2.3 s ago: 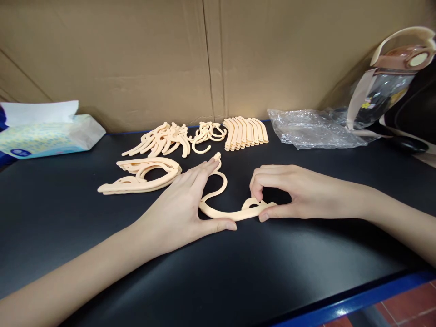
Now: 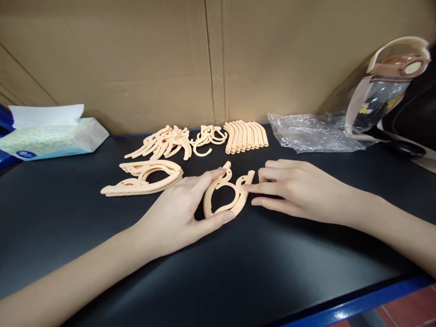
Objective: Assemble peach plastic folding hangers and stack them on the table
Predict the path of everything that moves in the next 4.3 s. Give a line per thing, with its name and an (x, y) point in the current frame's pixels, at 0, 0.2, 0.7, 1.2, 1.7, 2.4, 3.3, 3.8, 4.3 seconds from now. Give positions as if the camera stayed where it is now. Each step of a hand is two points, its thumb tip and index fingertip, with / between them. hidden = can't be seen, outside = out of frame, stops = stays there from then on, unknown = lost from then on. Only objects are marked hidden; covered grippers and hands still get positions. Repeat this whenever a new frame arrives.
peach folding hanger: (225, 195) (238, 196) (245, 197) (237, 200) (233, 188) (232, 192) (227, 196) (168, 159) (142, 170)
left hand: (231, 213)/(227, 171) (215, 196)/(226, 175) (225, 201)/(226, 178) (232, 221)/(229, 171) (230, 212)/(224, 168) (230, 218)/(229, 171) (229, 215)/(233, 175) (170, 178)/(171, 134) (131, 184)/(138, 147)
right hand: (254, 202)/(243, 193) (255, 192)/(247, 185) (251, 197)/(233, 181) (247, 229)/(226, 174) (249, 181)/(262, 187) (248, 187)/(258, 194) (246, 193)/(245, 199) (254, 161)/(242, 175) (250, 169)/(240, 179)

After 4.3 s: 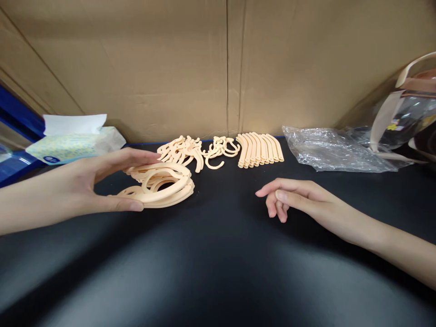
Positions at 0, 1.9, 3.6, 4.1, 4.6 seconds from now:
right hand: (271, 192)/(258, 201) (268, 203)/(259, 210) stops

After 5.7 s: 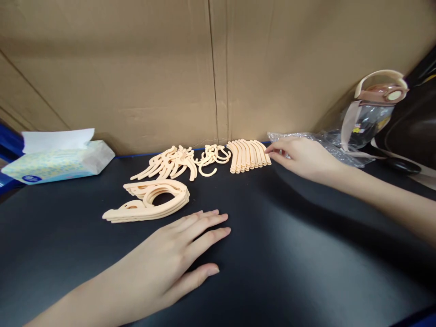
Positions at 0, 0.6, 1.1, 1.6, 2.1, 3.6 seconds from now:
curved peach hanger arm: (262, 153) (266, 152) (268, 152) (268, 138) (232, 196) (243, 197)
curved peach hanger arm: (266, 152) (270, 151) (272, 151) (270, 136) (232, 190) (240, 191)
left hand: (213, 267)/(231, 235) (212, 267)/(229, 235) (212, 268)/(230, 236) (212, 267)/(229, 236) (212, 268)/(230, 236) (181, 165)/(188, 158)
right hand: (272, 154)/(266, 156) (270, 145)/(267, 145) (262, 147)/(269, 146) (265, 135)/(269, 127) (240, 194)/(242, 189) (285, 189)/(286, 192)

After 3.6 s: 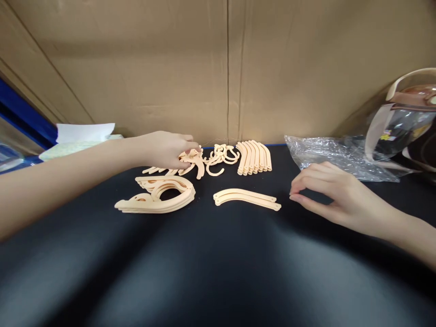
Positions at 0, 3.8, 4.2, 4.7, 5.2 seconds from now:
pair of peach notched hanger end pieces: (185, 160) (230, 225) (229, 223) (231, 220) (231, 220)
left hand: (189, 163)/(196, 155) (213, 229)/(206, 224) (205, 228)/(206, 231) (209, 229)/(220, 228) (207, 229)/(214, 218)
right hand: (295, 197)/(295, 200) (317, 258)/(300, 254) (253, 239)/(256, 221) (258, 227)/(261, 225) (257, 232)/(254, 220)

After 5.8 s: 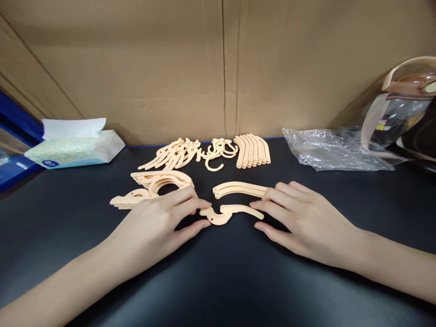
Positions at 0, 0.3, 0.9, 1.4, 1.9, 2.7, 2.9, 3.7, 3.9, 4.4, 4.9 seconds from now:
peach hanger hook: (214, 164) (214, 164) (214, 164) (214, 164) (212, 164) (269, 163) (277, 170) (288, 161) (283, 164) stops
left hand: (205, 220)/(209, 209) (206, 222)/(210, 205) (240, 284)/(258, 266) (239, 299)/(260, 276) (237, 298)/(259, 277) (240, 297)/(259, 277) (239, 293)/(259, 276) (219, 252)/(243, 238) (222, 247)/(239, 217) (230, 285)/(243, 218) (231, 268)/(240, 219)
right hand: (257, 222)/(253, 209) (258, 223)/(252, 210) (265, 199)/(260, 192) (234, 153)/(235, 153) (216, 151)/(217, 153) (269, 183)/(280, 187) (273, 192)/(283, 196) (282, 166)/(275, 169) (279, 171)/(274, 157) (278, 173)/(273, 159) (277, 174)/(273, 160)

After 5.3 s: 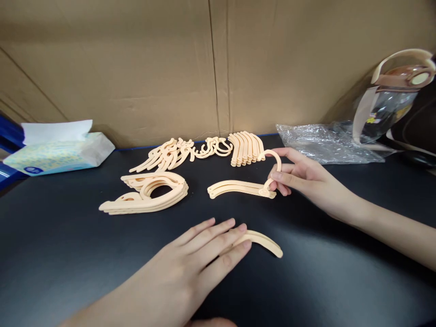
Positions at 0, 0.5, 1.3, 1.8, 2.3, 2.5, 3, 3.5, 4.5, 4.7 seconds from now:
curved peach hanger arm: (242, 189) (242, 189) (243, 191) (247, 197) (253, 199) (262, 232) (237, 255) (208, 261) (204, 225) (200, 232)
pair of peach notched hanger end pieces: (251, 237) (262, 230) (253, 237) stops
peach hanger hook: (274, 165) (271, 167) (251, 158) (249, 159) (250, 158) (250, 158) (250, 160) stops
left hand: outside/(256, 247) outside/(266, 245) (212, 201)/(211, 195) (218, 200)/(212, 201) (214, 192)/(213, 194) (216, 198)/(223, 198) (214, 196)/(223, 199) (209, 201)/(223, 210) (219, 218)/(207, 224) (217, 213)/(209, 224)
right hand: (269, 172)/(266, 158) (267, 174)/(263, 160) (247, 165)/(243, 151) (244, 165)/(242, 152) (247, 163)/(246, 150) (247, 164)/(245, 151) (245, 164)/(243, 153) (245, 166)/(242, 153) stops

